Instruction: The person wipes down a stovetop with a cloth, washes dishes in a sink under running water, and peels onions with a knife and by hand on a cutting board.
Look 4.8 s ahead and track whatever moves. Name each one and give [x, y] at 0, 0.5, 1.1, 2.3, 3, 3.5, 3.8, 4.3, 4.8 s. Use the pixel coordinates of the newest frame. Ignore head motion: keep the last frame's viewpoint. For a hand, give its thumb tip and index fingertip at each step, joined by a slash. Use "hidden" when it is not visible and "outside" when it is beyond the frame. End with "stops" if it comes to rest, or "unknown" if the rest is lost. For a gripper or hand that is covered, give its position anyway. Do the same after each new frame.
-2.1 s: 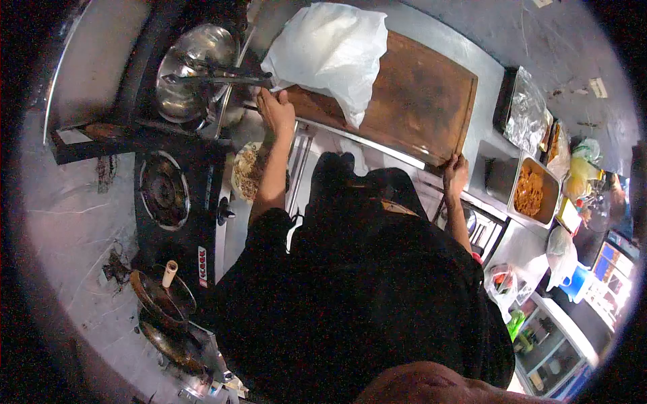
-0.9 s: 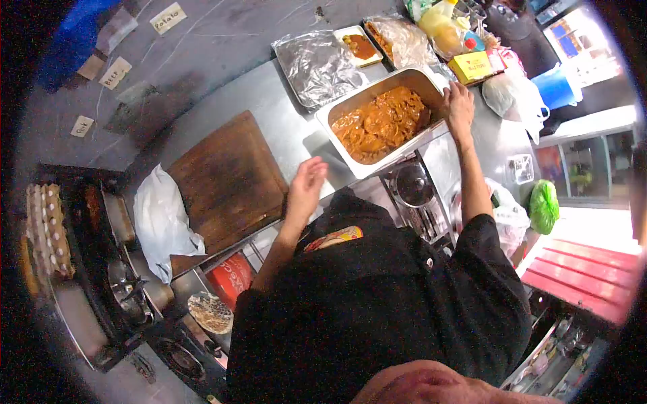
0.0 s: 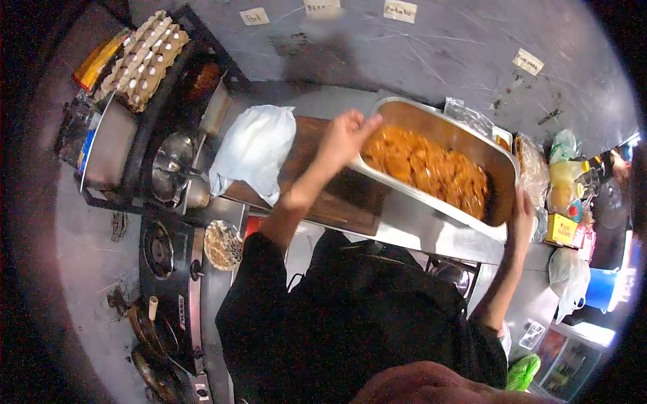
white plastic bag: [253, 149] [253, 149] [254, 143] [253, 154] [255, 173] stops
steel tray of orange curry: [437, 167] [339, 84] [293, 88] [274, 84] [274, 84] [265, 87] [248, 107] [163, 328] hidden
left hand: [376, 120]/[364, 130] [276, 61]/[276, 71] [246, 131]/[238, 122] [255, 178]/[248, 166] [243, 223]/[231, 221] [232, 247]/[224, 239] [234, 286]/[227, 280] [222, 381]/[215, 379] outside
right hand: [524, 184]/[513, 188] [390, 80]/[389, 94] [333, 73]/[338, 83] [271, 119]/[285, 120] [320, 118]/[325, 112] [305, 96]/[306, 96] [296, 104]/[304, 92] [194, 352]/[186, 346] [205, 397]/[204, 397]

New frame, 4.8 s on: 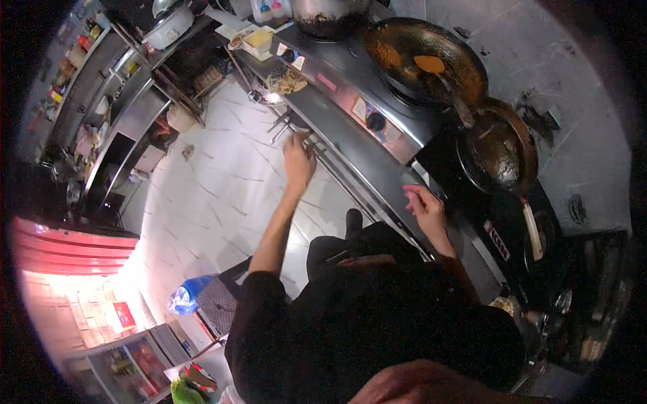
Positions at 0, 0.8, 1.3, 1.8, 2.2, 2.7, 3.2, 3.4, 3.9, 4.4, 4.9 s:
stained patterned cloth: [286, 81] [283, 78] [319, 49] [337, 87] [367, 99] [366, 89] [359, 48] [367, 80] [362, 17] [352, 4] [381, 30]
left hand: [308, 147]/[302, 133] [275, 78]/[271, 77] [320, 64]/[321, 48] [328, 103]/[338, 90] [346, 108]/[362, 100] [354, 108]/[369, 98] [362, 56]/[370, 48] [358, 90]/[370, 85] [359, 14]/[363, 17] [348, 7]/[348, 11] [385, 35]/[372, 23]
right hand: [411, 194]/[408, 186] [346, 138]/[348, 135] [323, 143]/[326, 138] [335, 159]/[338, 152] [342, 173]/[345, 165] [350, 183]/[352, 175] [352, 202]/[355, 192] [346, 193]/[348, 181] [378, 144]/[386, 135] [480, 116]/[487, 111] [488, 118]/[492, 110]

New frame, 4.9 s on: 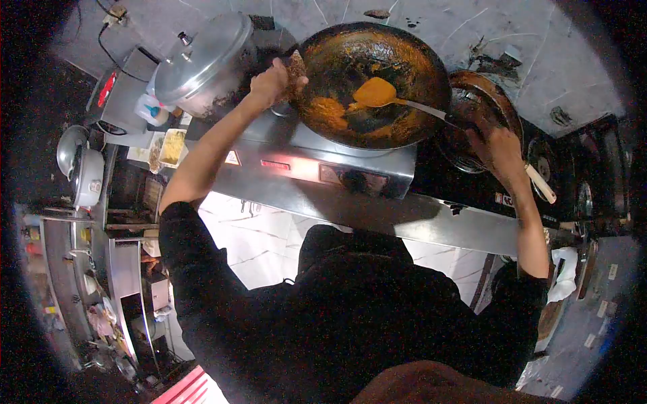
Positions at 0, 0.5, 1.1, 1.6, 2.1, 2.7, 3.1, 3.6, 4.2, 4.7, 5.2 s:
stained patterned cloth: [294, 76] [284, 94] [291, 125] [215, 275] [173, 343] [138, 337] [116, 328] [89, 297] [124, 275] [130, 273] [124, 276]
large black wok: [370, 86] [369, 82] [359, 91] [264, 213] [157, 306] [116, 305] [99, 299] [79, 281] [116, 258] [123, 251] [120, 254]
long metal spatula: [423, 107] [419, 105] [416, 115] [345, 185] [178, 272] [104, 264] [88, 268] [76, 260] [111, 248] stops
left hand: [304, 82]/[278, 73] [286, 80]/[296, 95] [301, 110]/[305, 120] [219, 258]/[231, 268] [169, 338]/[174, 336] [133, 332]/[137, 330] [111, 324]/[116, 322] [84, 293]/[85, 293] [120, 271]/[123, 269] [129, 269]/[131, 270] [125, 273]/[126, 274]
right hand: [477, 136]/[475, 121] [476, 135]/[473, 119] [473, 141]/[476, 120] [428, 193]/[424, 164] [182, 283]/[173, 267] [98, 261]/[96, 250] [82, 260]/[80, 256] [75, 255]/[74, 247] [109, 246]/[111, 241] [93, 249]/[96, 245] [87, 248]/[86, 240]

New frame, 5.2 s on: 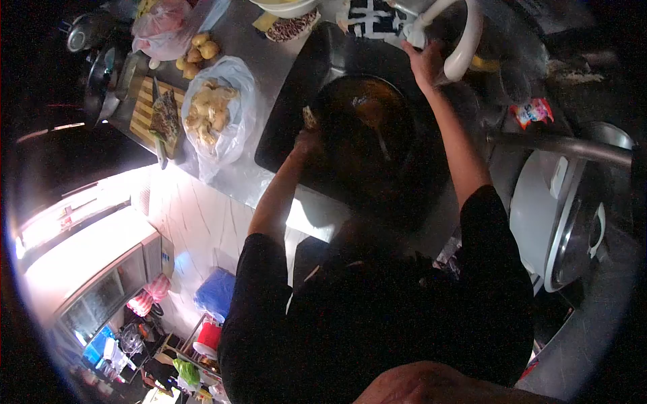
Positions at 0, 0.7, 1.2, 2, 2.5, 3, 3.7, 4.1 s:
stained patterned cloth: [309, 121] [261, 161] [292, 138] [296, 123] [320, 143] [319, 138] [316, 129] [321, 125]
long metal spatula: [381, 139] [381, 139] [369, 142] [412, 146] [416, 152] [415, 156] hidden hidden
left hand: [321, 135]/[316, 124] [274, 176]/[266, 162] [298, 144]/[288, 136] [303, 130]/[290, 127] [329, 141]/[321, 138] [332, 152]/[323, 148] [320, 144]/[316, 145] [318, 139]/[312, 137]
right hand: [402, 42]/[425, 41] [378, 106]/[373, 109] [375, 166]/[379, 161] [406, 175]/[410, 171] [428, 176]/[433, 172] [432, 178]/[434, 176] [410, 147]/[414, 147] [426, 151]/[429, 150]

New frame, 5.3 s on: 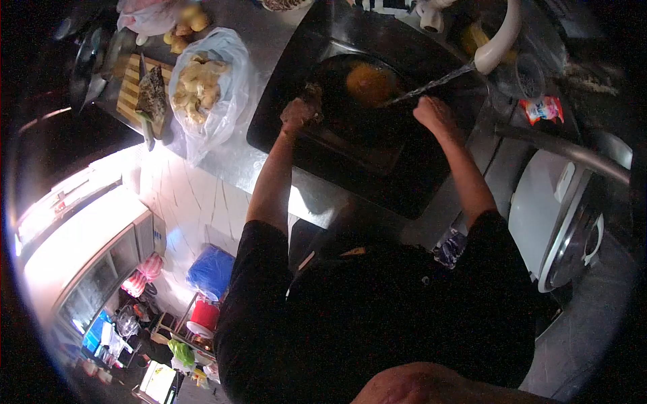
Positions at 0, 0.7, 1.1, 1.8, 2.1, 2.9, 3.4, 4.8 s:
stained patterned cloth: [311, 101] [309, 95] [316, 92] [316, 105] [316, 104] [325, 70] [362, 53] [311, 109]
large black wok: [359, 101] [360, 101] [363, 103] [363, 104] [368, 101] [346, 111] [352, 104] [364, 106]
long metal spatula: [399, 98] hidden hidden hidden [411, 103] [431, 114] [455, 122] [403, 115]
left hand: [315, 108]/[304, 107] [315, 103]/[303, 104] [317, 106]/[306, 107] [323, 110]/[312, 112] [324, 110]/[312, 115] [322, 81]/[320, 79] [349, 70]/[350, 67] [321, 118]/[302, 116]
right hand: [421, 110]/[426, 112] [405, 92]/[399, 78] [421, 131]/[424, 132] [433, 118]/[435, 120] [431, 117]/[433, 109] [449, 140]/[452, 135] [465, 154]/[469, 138] [412, 130]/[419, 123]

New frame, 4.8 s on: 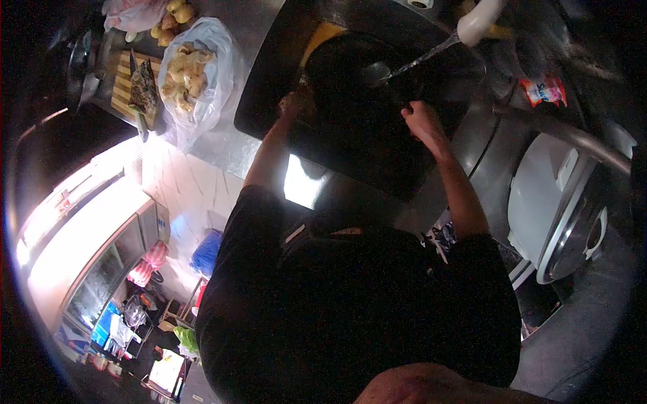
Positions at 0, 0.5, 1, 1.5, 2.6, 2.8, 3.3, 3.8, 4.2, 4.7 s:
stained patterned cloth: [302, 91] [287, 88] [297, 86] [319, 107] [287, 111] [254, 139] [239, 172] [232, 174] [230, 176] [250, 165]
large black wok: [356, 86] [341, 76] [352, 82] [365, 84] [361, 93] stops
long metal spatula: [394, 94] [392, 93] [393, 100] [400, 109] [386, 87] [400, 99] [410, 108] [419, 129] [408, 100] [410, 91]
left hand: [313, 100]/[294, 98] [299, 92]/[292, 95] [308, 89]/[303, 90] [331, 110]/[325, 109] [290, 124]/[282, 116] [257, 147]/[251, 141] [239, 178]/[234, 170] [230, 181]/[227, 174] [227, 182]/[225, 174] [247, 182]/[242, 162]
right hand: [404, 109]/[412, 102] [402, 108]/[408, 103] [399, 114]/[406, 112] [407, 125]/[415, 124] [397, 98]/[404, 100] [411, 104]/[412, 106] [447, 123]/[431, 128] [469, 159]/[451, 161] [449, 110]/[432, 114] [419, 89]/[413, 100]

